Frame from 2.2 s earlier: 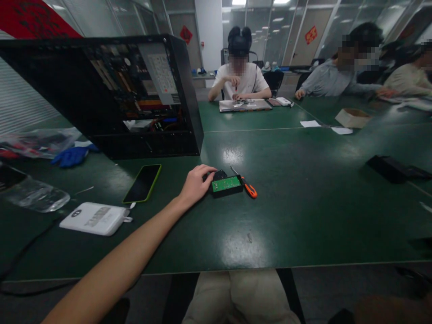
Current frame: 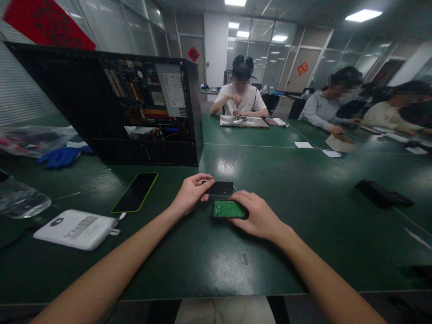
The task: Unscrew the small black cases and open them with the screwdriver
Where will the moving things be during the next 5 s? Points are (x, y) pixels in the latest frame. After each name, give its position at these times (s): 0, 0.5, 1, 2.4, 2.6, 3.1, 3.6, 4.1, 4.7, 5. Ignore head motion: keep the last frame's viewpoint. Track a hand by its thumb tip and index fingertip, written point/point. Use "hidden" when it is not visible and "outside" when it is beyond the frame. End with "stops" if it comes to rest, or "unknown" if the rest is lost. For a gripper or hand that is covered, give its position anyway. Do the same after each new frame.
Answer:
black case base with green circuit board: (229, 210) (396, 221) (415, 226) (418, 234) stops
flat black case lid: (219, 188) (224, 188) (225, 188) (232, 194) (236, 203) (294, 200) (422, 221) (418, 227) (416, 222) (409, 220)
left hand: (217, 181)/(214, 180) (218, 188)/(220, 181) (219, 188)/(221, 181) (226, 192)/(226, 191) (229, 199)/(231, 199) (229, 198)/(230, 195) (231, 199)/(233, 201) (231, 200)/(233, 203) (232, 202)/(232, 208) (232, 202)/(232, 207)
right hand: (231, 217)/(228, 203) (384, 223)/(401, 225) (401, 226)/(427, 235) (263, 217)/(255, 206) (247, 198)/(239, 186) (300, 208)/(291, 196) (427, 227)/(428, 219) (428, 229)/(418, 221) (414, 222)/(416, 218) (401, 223)/(406, 219)

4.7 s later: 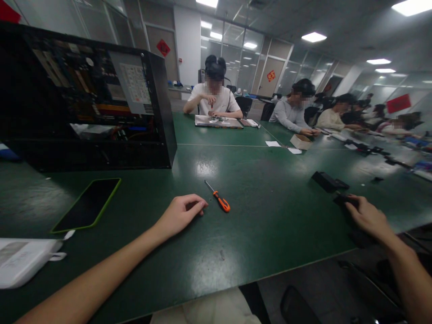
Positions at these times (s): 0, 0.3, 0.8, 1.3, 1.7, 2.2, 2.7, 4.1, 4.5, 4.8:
black case base with green circuit board: (324, 183) (324, 183) (324, 183) (324, 183) (323, 180) (248, 189) (202, 211) (206, 212) stops
flat black case lid: (326, 178) (326, 178) (326, 178) (326, 178) (324, 176) (248, 183) (203, 205) (206, 206) stops
orange and black screwdriver: (220, 200) (220, 200) (220, 200) (220, 200) (220, 200) (220, 200) (220, 200) (223, 187) (239, 177) (237, 178)
left hand: (207, 203)/(207, 209) (206, 203)/(207, 208) (208, 208)/(209, 214) (206, 206)/(208, 211) (205, 205)/(208, 210) (202, 202)/(204, 184) (203, 210)/(207, 201) (208, 214)/(212, 201) (210, 212)/(215, 201) (212, 212)/(215, 200)
right hand: (349, 201)/(351, 198) (342, 203)/(345, 200) (342, 199)/(346, 199) (342, 188)/(346, 196) (322, 180)/(329, 182) (254, 194)/(261, 192) (206, 215)/(209, 209) (228, 190)/(223, 188) (242, 172)/(241, 167) (239, 173)/(237, 169)

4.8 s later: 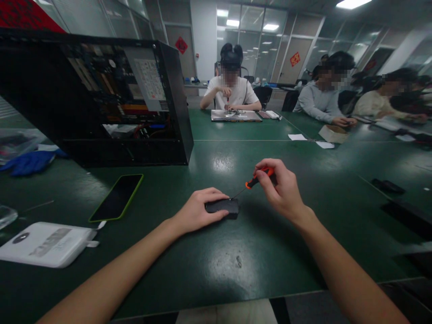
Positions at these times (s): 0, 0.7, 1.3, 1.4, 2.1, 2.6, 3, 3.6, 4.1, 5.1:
black case base with green circuit board: (223, 212) (223, 212) (223, 212) (224, 212) (230, 204) stops
flat black case lid: (223, 206) (223, 206) (223, 206) (224, 206) (230, 198) stops
orange and black screwdriver: (257, 179) (245, 171) (247, 169) (246, 169) (238, 171) (244, 171) (240, 172) (231, 181) (232, 177) (236, 174)
left hand: (228, 212)/(232, 200) (228, 213)/(231, 201) (228, 213)/(231, 202) (228, 214)/(232, 200) (235, 207)/(236, 193) (223, 205)/(226, 195) stops
right hand: (258, 173)/(257, 169) (243, 159)/(244, 158) (243, 155)/(244, 157) (244, 155)/(245, 157) (237, 173)/(231, 174) (241, 170)/(236, 171) (239, 174)/(239, 177) (230, 181)/(232, 185) (222, 173)/(225, 176) (225, 159)/(234, 163)

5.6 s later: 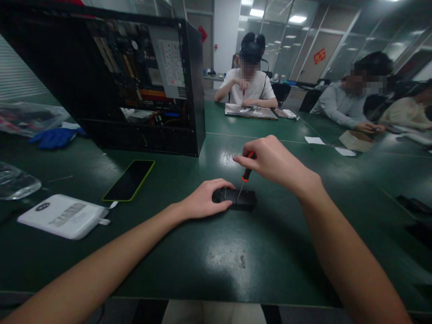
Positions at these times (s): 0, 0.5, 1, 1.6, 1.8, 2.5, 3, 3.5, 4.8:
black case base with green circuit board: (238, 203) (238, 203) (237, 203) (236, 203) (236, 202) (236, 202) (235, 201) (225, 199) (243, 204)
flat black case lid: (238, 197) (238, 197) (237, 197) (236, 197) (236, 196) (236, 195) (235, 195) (224, 195) (243, 199)
orange and black screwdriver: (247, 173) (249, 170) (245, 172) (241, 182) (242, 181) (243, 179) (252, 184) hidden (297, 195)
left hand: (231, 203)/(236, 192) (230, 203)/(236, 191) (230, 203)/(235, 192) (231, 203)/(236, 191) (231, 203)/(236, 191) (231, 203)/(236, 191) (229, 203)/(237, 192) (231, 203)/(237, 196) (251, 208)/(251, 195)
right hand: (235, 159)/(245, 164) (237, 157)/(247, 163) (237, 163)/(236, 164) (240, 185)/(232, 187) (237, 183)/(236, 186) (241, 178)/(235, 180) (249, 184)/(247, 188) (229, 188)/(233, 192) (295, 197)/(281, 195)

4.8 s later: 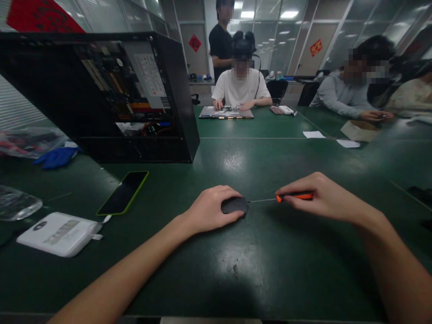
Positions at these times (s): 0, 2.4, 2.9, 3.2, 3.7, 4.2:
orange and black screwdriver: (289, 197) (289, 199) (287, 199) (288, 199) (287, 200) (277, 204)
right hand: (287, 199)/(273, 198) (286, 201)/(274, 199) (287, 201)/(274, 199) (286, 202)/(274, 200) (284, 202)/(273, 201) (274, 210)/(263, 210)

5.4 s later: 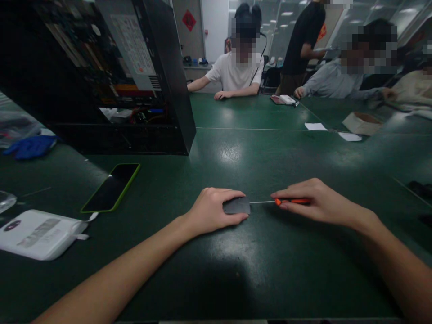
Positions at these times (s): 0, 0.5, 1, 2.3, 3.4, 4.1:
flat black case lid: (236, 206) (235, 205) (235, 199) (236, 198) (222, 176) (214, 181)
orange and black screwdriver: (287, 201) (267, 207) (267, 209) (262, 211) (268, 209) (265, 189)
left hand: (246, 216)/(247, 198) (239, 219)/(243, 198) (235, 213)/(238, 192) (238, 212)/(238, 191) (223, 179)/(223, 175) (214, 177)/(212, 182)
right hand: (283, 207)/(269, 201) (263, 213)/(253, 206) (261, 216)/(253, 209) (258, 218)/(258, 210) (266, 215)/(265, 210) (265, 194)/(260, 185)

